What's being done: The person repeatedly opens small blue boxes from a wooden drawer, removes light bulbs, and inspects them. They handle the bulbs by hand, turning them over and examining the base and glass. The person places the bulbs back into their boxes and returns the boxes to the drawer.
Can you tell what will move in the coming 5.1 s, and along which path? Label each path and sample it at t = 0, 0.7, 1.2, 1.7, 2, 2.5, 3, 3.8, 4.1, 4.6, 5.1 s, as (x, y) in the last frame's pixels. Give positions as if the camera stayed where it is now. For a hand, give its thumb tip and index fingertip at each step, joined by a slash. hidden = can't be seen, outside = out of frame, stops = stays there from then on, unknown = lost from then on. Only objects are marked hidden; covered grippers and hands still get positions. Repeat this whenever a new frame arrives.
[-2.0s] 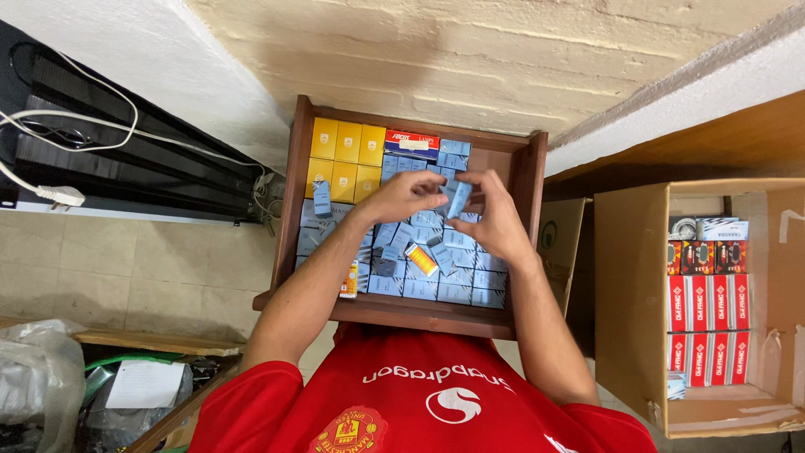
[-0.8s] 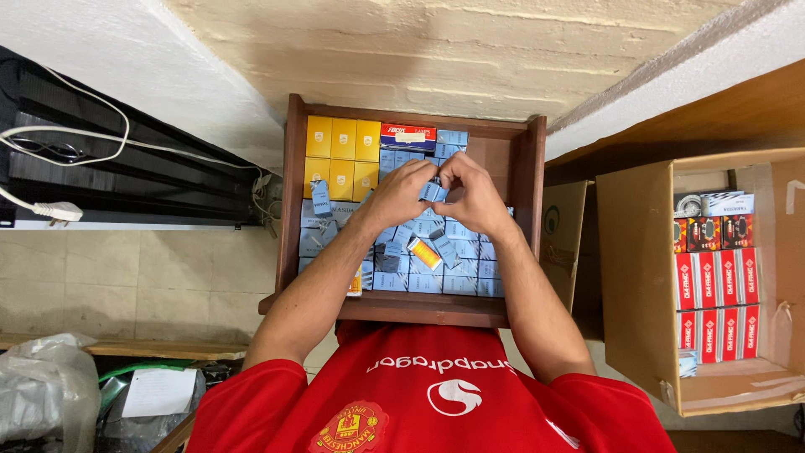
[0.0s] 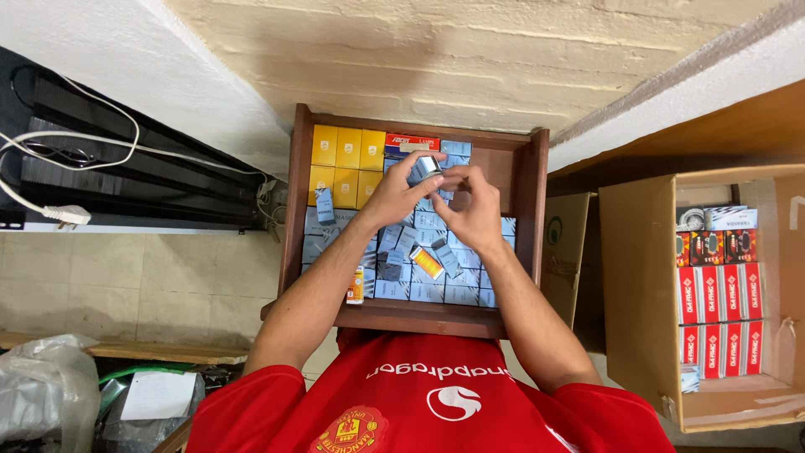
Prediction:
small light blue bulb box: (423, 171) (430, 187) (428, 182) (426, 174) (425, 183) (424, 182) (415, 177) (428, 190) (438, 173) (447, 187) (444, 165)
halogen bulb with metal base: hidden hidden hidden hidden hidden (446, 180) (490, 170) (452, 182) (548, 132) (508, 168) (500, 138)
white bulb cap: hidden hidden hidden hidden hidden (441, 178) (501, 168) (467, 179) (546, 150) (509, 141) (519, 133)
left hand: (442, 176)/(445, 153) (441, 195)/(452, 161) (432, 195)/(435, 175) (444, 182)/(439, 169) (442, 193)/(439, 173) (438, 198)/(433, 174) (436, 189)/(434, 162) (462, 187)/(455, 177) (508, 175)/(501, 132) (514, 182)/(513, 138) (500, 150)/(499, 113)
right hand: (430, 194)/(443, 173) (448, 179)/(447, 174) (429, 188)/(442, 182) (440, 186)/(439, 180) (442, 186)/(438, 178) (456, 178)/(457, 178) (506, 175)/(493, 167) (462, 189)/(465, 165) (569, 155)/(542, 134) (527, 144)/(500, 120) (511, 151)/(518, 110)

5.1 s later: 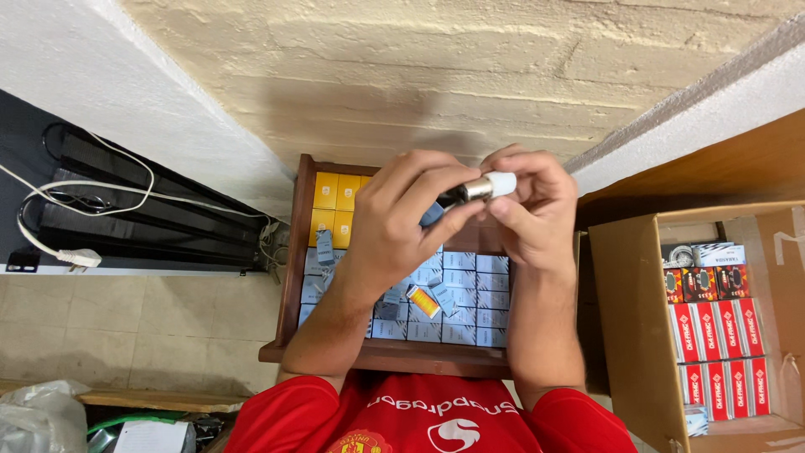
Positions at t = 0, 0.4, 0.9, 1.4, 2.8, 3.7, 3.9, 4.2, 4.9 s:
small light blue bulb box: (431, 214) (440, 220) (449, 228) (479, 257) (461, 215) (434, 238) (433, 238) (439, 240) (431, 222)
halogen bulb with metal base: (482, 189) (490, 195) (497, 181) (518, 194) (504, 196) (441, 229) (439, 234) hidden hidden
white bulb cap: (501, 184) (517, 201) (609, 221) (571, 190) (529, 195) (447, 233) hidden hidden hidden
left hand: (480, 200)/(477, 169) (487, 201)/(491, 182) (466, 177)/(485, 196) (488, 187)/(518, 230) (510, 207)/(507, 184) (465, 271)/(446, 191) (460, 270)/(442, 194) (451, 264)/(443, 189) (449, 228)/(450, 204)
right hand: (494, 199)/(499, 164) (497, 216)/(517, 197) (591, 235)/(628, 225) (571, 206)/(593, 175) (517, 208)/(539, 178) (443, 243)/(447, 227) (440, 246)/(436, 224) (442, 255)/(440, 219) (451, 220)/(449, 211)

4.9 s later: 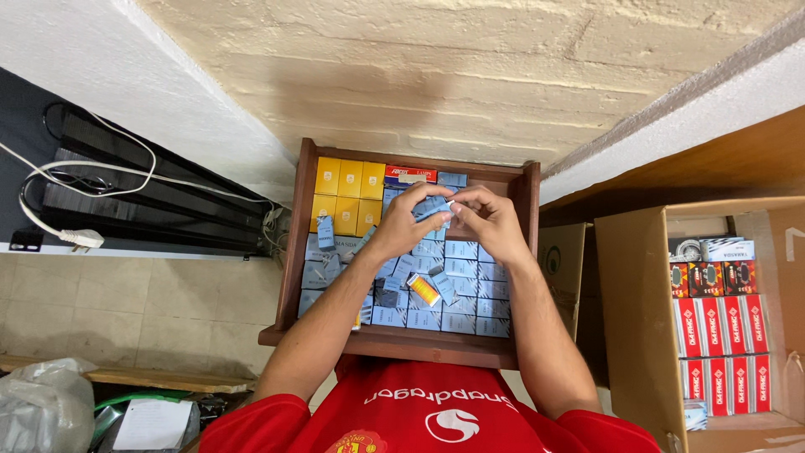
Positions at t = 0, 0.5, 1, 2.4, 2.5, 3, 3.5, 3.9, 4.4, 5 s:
small light blue bulb box: (433, 209) (432, 212) (430, 213) (457, 222) (455, 221) (454, 218) (455, 218) (457, 218) (457, 218) hidden
small light blue bulb box: (444, 287) (444, 287) (444, 287) (444, 287) (444, 287) (444, 287) (444, 287) (444, 287) (442, 282) (457, 226)
left hand: (450, 215)/(452, 191) (449, 216)/(451, 197) (444, 221)/(440, 186) (420, 234)/(448, 211) (425, 232)/(450, 209) (420, 219)/(438, 205) (406, 223)/(413, 205) (404, 220)/(412, 208) (408, 222)/(419, 206) (463, 246)/(462, 206)
right hand: (453, 207)/(451, 198) (450, 205)/(468, 186) (442, 216)/(443, 204) (457, 238)/(461, 211) (455, 237)/(459, 210) (456, 233)/(458, 208) (454, 234)/(461, 214) (465, 239)/(473, 213) (439, 303)/(439, 275) (448, 248)/(464, 214)

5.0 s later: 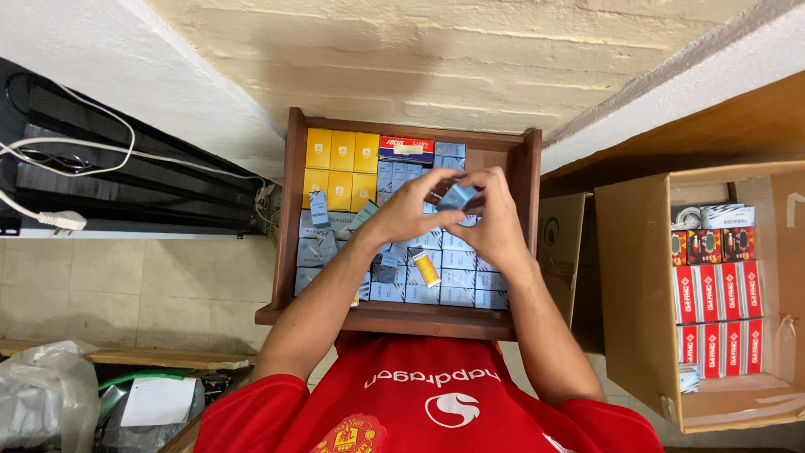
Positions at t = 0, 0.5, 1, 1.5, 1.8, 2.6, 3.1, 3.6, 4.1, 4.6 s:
small light blue bulb box: (455, 198) (442, 189) (448, 195) (443, 184) (441, 181) (445, 190) (446, 198) (446, 205) (442, 195) (432, 209)
halogen bulb with metal base: hidden hidden hidden hidden hidden hidden hidden hidden (460, 197) (484, 179)
left hand: (463, 218)/(461, 176) (434, 195)/(449, 172) (434, 191)/(450, 176) (440, 207)/(446, 173) (456, 198)/(454, 165) (449, 199)/(458, 175) (449, 207)/(455, 192) (449, 212)/(455, 197) (439, 207)/(449, 185) (468, 217)/(468, 177)
right hand: (446, 220)/(463, 184) (437, 209)/(456, 188) (448, 199)/(460, 190) (452, 197)/(464, 208) (450, 191)/(454, 205) (468, 193)/(462, 189) (454, 200)/(458, 188) (454, 211)/(458, 199) (456, 210)/(464, 198) (488, 191)/(491, 175)

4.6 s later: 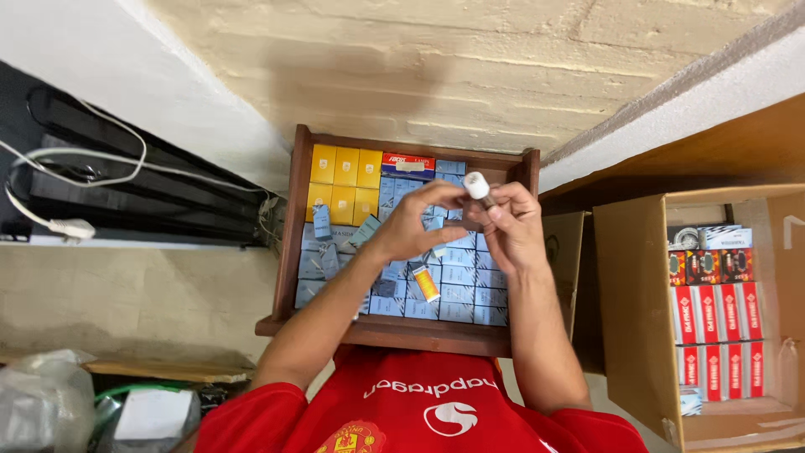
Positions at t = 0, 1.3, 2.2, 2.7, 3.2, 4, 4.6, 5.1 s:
halogen bulb with metal base: (484, 198) (485, 188) (504, 193) (483, 185) (471, 191) (472, 196) (470, 196) (477, 193)
white bulb cap: (475, 185) (493, 183) (578, 198) (568, 198) hidden hidden hidden hidden
left hand: (468, 235)/(469, 196) (485, 203)/(493, 177) (493, 206)/(524, 193) (479, 203)/(507, 192) (477, 218)/(474, 197) (474, 224)/(471, 210) (475, 227)/(466, 212) (475, 217)/(499, 195)
right hand: (488, 210)/(492, 194) (485, 214)/(516, 198) (567, 190)/(575, 190) (544, 196)/(544, 202) (477, 222)/(495, 226) (475, 218)/(488, 233) (477, 217)/(486, 236) (508, 239)/(525, 238)

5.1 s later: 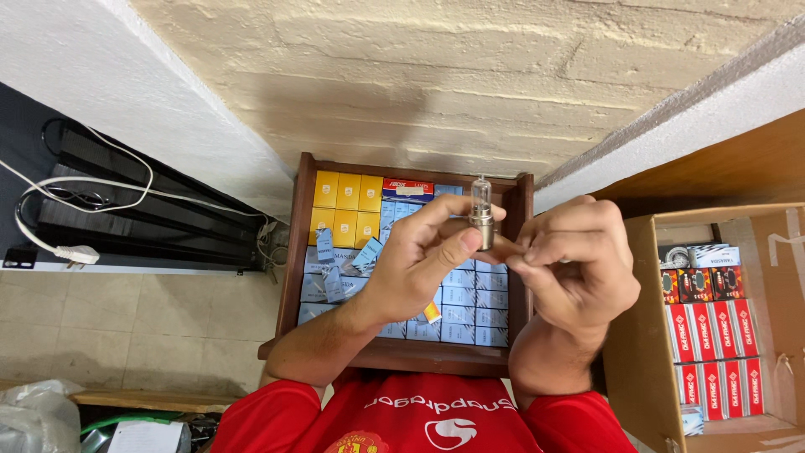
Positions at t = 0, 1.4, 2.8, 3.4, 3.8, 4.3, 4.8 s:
small light blue bulb box: hidden hidden (439, 261) (439, 261) (445, 225) (441, 223) (437, 225)
halogen bulb with metal base: (482, 213) (489, 224) (466, 200) (495, 202) (482, 207) (466, 213) (450, 220)
white bulb cap: hidden (560, 237) (486, 187) (511, 202) (497, 206) (480, 213) (461, 220)
left hand: (481, 235)/(502, 214) (492, 244)/(485, 207) (477, 216)/(466, 177) (411, 260)/(449, 251) (447, 239)/(445, 213) (442, 235)/(444, 211) (441, 236)/(439, 215)
right hand: (513, 255)/(528, 254) (543, 267)/(578, 241) (478, 205)/(497, 179) (494, 210)/(521, 191) (480, 212)/(509, 196) (466, 220)/(491, 208) (447, 230)/(467, 218)

